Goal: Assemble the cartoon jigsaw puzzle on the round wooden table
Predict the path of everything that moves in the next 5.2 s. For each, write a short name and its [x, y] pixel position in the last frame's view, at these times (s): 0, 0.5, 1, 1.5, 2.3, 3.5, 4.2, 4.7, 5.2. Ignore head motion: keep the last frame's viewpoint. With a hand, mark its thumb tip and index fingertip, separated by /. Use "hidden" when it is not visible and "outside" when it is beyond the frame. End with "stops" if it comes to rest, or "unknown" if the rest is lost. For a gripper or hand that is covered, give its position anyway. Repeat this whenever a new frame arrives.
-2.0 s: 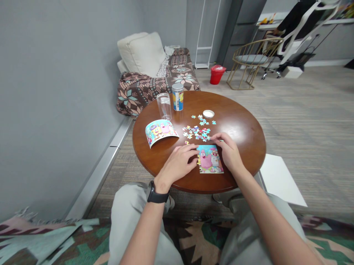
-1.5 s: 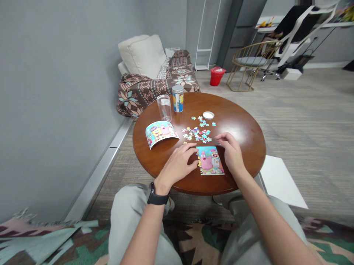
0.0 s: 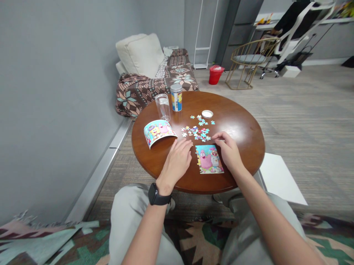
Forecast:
yellow patterned jigsaw piece: hidden [189, 151] [188, 153] [195, 156] [196, 160] stops
left hand: [189, 152]/[195, 146] [188, 153]/[196, 148] [187, 153]/[195, 151] [195, 156]/[196, 153] [196, 161]/[199, 154] [188, 161]/[198, 157] [190, 159]/[196, 158] [175, 152]/[181, 149] [181, 153]/[186, 147]
right hand: [216, 140]/[213, 139] [216, 141]/[213, 140] [216, 141]/[213, 140] [216, 141]/[213, 140] [205, 152]/[198, 151] [205, 152]/[199, 153] [233, 138]/[234, 134] [225, 139]/[227, 128] [220, 141]/[217, 132]

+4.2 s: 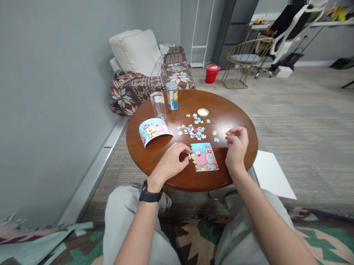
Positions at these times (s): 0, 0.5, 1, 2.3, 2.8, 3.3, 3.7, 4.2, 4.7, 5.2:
yellow and pink jigsaw piece: hidden [178, 146] [179, 146] [191, 154] stops
pale yellow jigsaw piece: [215, 132] [215, 132] [215, 132] [215, 132] [215, 132] [215, 132] [215, 132] [215, 132] [214, 133] [222, 136]
left hand: [186, 158]/[191, 156] [170, 150]/[176, 147] [176, 151]/[181, 145] [191, 159]/[192, 158] [190, 162]/[195, 157] [191, 164]/[195, 158] [193, 162]/[194, 159] [194, 163]/[193, 163] [195, 164]/[196, 159] [194, 162]/[193, 156]
right hand: [228, 136]/[229, 132] [220, 138]/[222, 127] [215, 140]/[212, 130] [203, 155]/[197, 155] [203, 155]/[196, 155] [203, 155]/[196, 155] [203, 155]/[196, 154] [204, 151]/[197, 151] [216, 138]/[209, 135] [224, 137]/[221, 135]

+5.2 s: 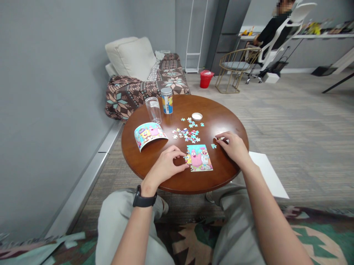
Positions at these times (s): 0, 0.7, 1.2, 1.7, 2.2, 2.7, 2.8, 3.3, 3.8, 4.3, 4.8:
pale yellow jigsaw piece: [216, 139] [218, 144] [191, 149] [184, 154] [184, 156] stops
left hand: [189, 165]/[188, 159] [188, 164]/[188, 158] [185, 156]/[184, 155] [184, 154]/[183, 155] [182, 157]/[184, 157] [185, 158]/[186, 159] stops
right hand: [218, 140]/[215, 138] [217, 147]/[214, 140] [193, 150]/[191, 148] [187, 153]/[187, 152] [194, 150]/[191, 150] stops

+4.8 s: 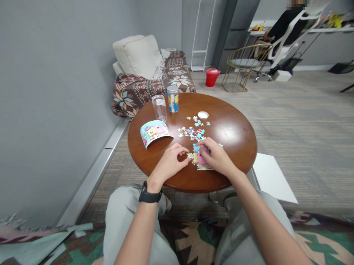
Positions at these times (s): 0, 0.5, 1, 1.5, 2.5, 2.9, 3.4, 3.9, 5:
yellow and white jigsaw piece: hidden hidden hidden hidden [184, 129] [190, 131] [187, 150] [185, 150] [189, 154]
left hand: [190, 159]/[191, 154] [189, 158]/[190, 156] [178, 155]/[186, 146] [183, 153]/[186, 146] [184, 131]/[184, 130] [190, 134]/[190, 133] [191, 151]/[184, 149] [186, 150]/[181, 148] [192, 156]/[188, 155]
right hand: [202, 149]/[196, 148] [206, 145]/[201, 144] [214, 148]/[209, 141] [215, 148]/[209, 140] [214, 148]/[209, 141] [214, 149]/[209, 141] [215, 148]/[210, 141] [215, 148]/[211, 141] [192, 155]/[189, 154]

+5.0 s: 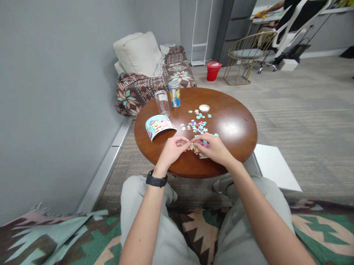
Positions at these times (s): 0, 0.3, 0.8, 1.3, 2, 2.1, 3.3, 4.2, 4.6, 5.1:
left hand: [194, 144]/[190, 145] [190, 147]/[189, 147] [192, 152]/[192, 152] [192, 153]/[194, 152] [191, 153]/[194, 155] [191, 153]/[194, 155] [183, 140]/[185, 147] [179, 128]/[185, 125] [181, 127]/[187, 125] [180, 128]/[188, 125]
right hand: [195, 144]/[191, 144] [194, 145]/[192, 146] [194, 148]/[193, 151] [202, 147]/[194, 148] [203, 148]/[194, 148] [203, 148]/[194, 148] [221, 136]/[219, 132] [211, 129]/[214, 127] [220, 125]/[216, 121] [219, 127]/[214, 123]

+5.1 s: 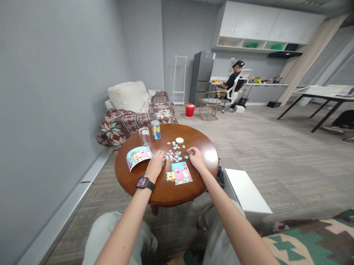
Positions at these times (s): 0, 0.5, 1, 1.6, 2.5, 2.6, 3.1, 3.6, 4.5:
light blue patterned jigsaw piece: hidden hidden hidden [174, 145] [170, 149] [170, 149] [167, 153] [168, 152] [168, 149]
left hand: [160, 158]/[167, 155] [159, 158]/[166, 156] [160, 158]/[166, 156] [159, 159]/[167, 157] [161, 159]/[166, 158] [161, 158]/[166, 158] [163, 154]/[166, 155] [167, 155]/[169, 153] [163, 158]/[167, 155]
right hand: [191, 156]/[188, 153] [192, 156]/[188, 153] [192, 157]/[187, 154] [176, 145]/[173, 145] [170, 150]/[171, 150] [171, 151]/[170, 150] [169, 153]/[167, 154] [171, 152]/[168, 152] [169, 148]/[167, 148]

